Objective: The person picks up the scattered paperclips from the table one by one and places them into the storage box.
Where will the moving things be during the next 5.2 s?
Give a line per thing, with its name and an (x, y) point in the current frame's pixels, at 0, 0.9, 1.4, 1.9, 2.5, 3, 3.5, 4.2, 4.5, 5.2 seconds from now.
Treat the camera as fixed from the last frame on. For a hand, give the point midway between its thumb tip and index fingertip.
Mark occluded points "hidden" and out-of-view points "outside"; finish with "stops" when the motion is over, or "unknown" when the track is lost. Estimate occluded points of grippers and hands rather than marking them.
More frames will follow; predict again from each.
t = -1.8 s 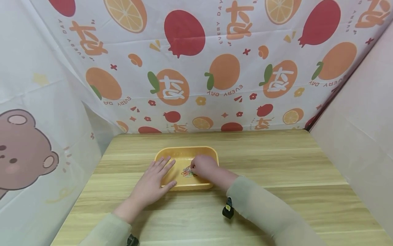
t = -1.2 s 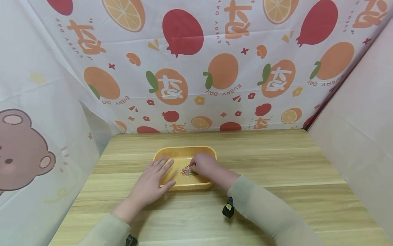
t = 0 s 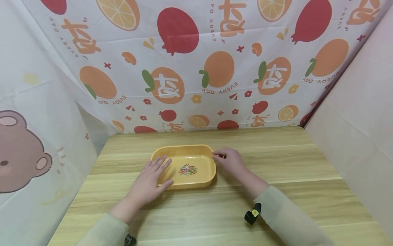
pale yellow paperclip: hidden hidden hidden hidden hidden hidden (239, 172) (239, 172) (239, 171) (235, 164)
right hand: (202, 156) (229, 172) (229, 174) (229, 175) (233, 175) (232, 176) (233, 175) (231, 174) (230, 173) (227, 167)

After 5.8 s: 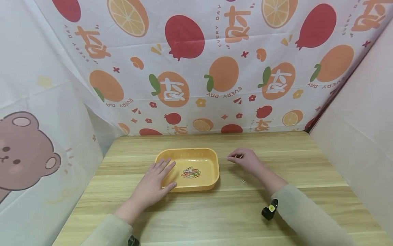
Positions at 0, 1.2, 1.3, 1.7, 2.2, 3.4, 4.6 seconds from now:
pale yellow paperclip: (227, 160) (192, 162) (190, 165) hidden hidden hidden hidden
right hand: (217, 160) (182, 163) (180, 166) (177, 175) (173, 178) (177, 167) (229, 173)

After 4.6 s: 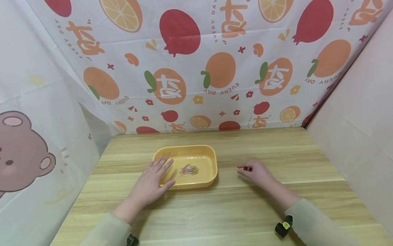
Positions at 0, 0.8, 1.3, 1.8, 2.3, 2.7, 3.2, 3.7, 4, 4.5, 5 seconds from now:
white paperclip: (241, 178) hidden hidden hidden hidden (242, 180) (240, 179) (239, 176) (237, 171) (232, 165) (217, 157)
right hand: (227, 171) (232, 179) (234, 180) (235, 180) (235, 180) (232, 180) (232, 180) (230, 177) (229, 173) (224, 167) (207, 158)

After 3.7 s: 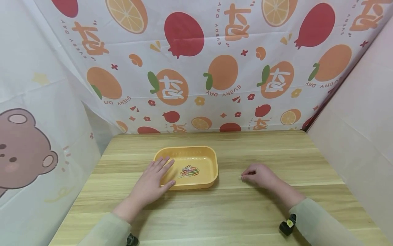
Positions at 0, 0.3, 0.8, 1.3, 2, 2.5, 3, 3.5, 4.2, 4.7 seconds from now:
white paperclip: (240, 178) (238, 173) (233, 166) (218, 159) (192, 158) (191, 164) hidden hidden hidden hidden
right hand: (231, 178) (230, 175) (224, 169) (208, 160) (183, 159) (181, 165) (185, 167) (187, 167) (184, 161) (187, 155)

